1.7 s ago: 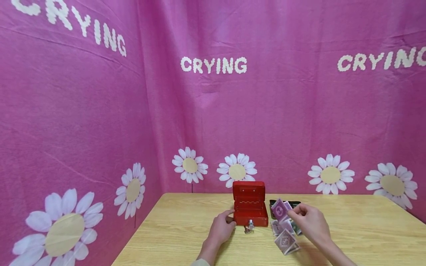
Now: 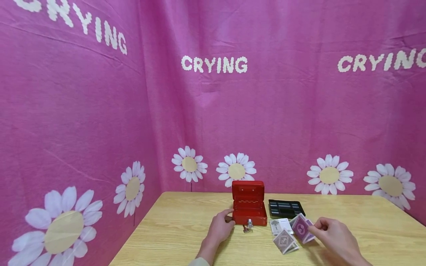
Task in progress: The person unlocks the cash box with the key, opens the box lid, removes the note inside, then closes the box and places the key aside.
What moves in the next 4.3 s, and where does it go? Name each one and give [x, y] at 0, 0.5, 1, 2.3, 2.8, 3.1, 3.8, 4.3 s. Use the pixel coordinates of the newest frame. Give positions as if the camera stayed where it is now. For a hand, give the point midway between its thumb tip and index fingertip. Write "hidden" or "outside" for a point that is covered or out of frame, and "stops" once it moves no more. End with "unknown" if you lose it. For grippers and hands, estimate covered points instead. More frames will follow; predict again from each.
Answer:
purple folded banknote: [302, 228] [306, 234] [308, 240] [307, 245] stops
right hand: [310, 225] [311, 226] [311, 227] [300, 210] [299, 206] [298, 204] [294, 203] [293, 203]

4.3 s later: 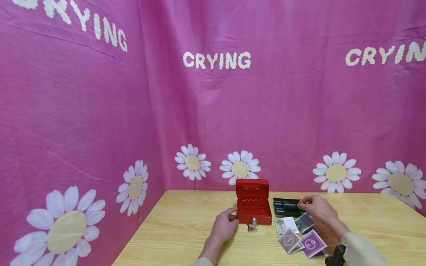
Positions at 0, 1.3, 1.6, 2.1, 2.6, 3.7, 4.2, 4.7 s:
black coin tray: [290, 207] [290, 207] [291, 207] [292, 202] [290, 204] [274, 205] [262, 204] [255, 205]
right hand: [298, 202] [301, 204] [303, 204] [303, 198] [300, 200] [285, 202] [274, 201] [266, 200]

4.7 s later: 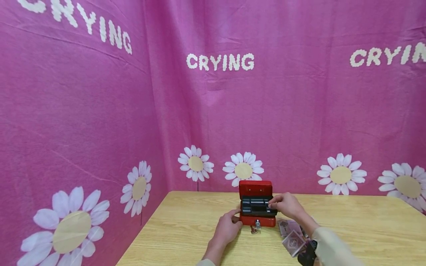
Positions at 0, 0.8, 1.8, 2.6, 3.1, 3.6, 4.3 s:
right hand: [270, 202] [269, 204] [270, 202] [274, 191] [274, 186] [271, 186] [272, 190]

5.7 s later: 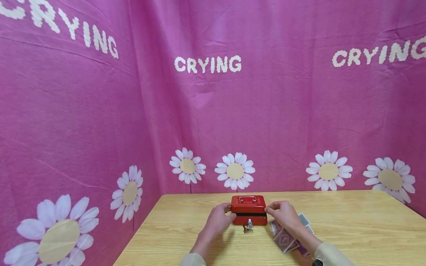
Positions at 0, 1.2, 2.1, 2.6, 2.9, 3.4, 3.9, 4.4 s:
right hand: [266, 206] [266, 212] [254, 217] [252, 221] stops

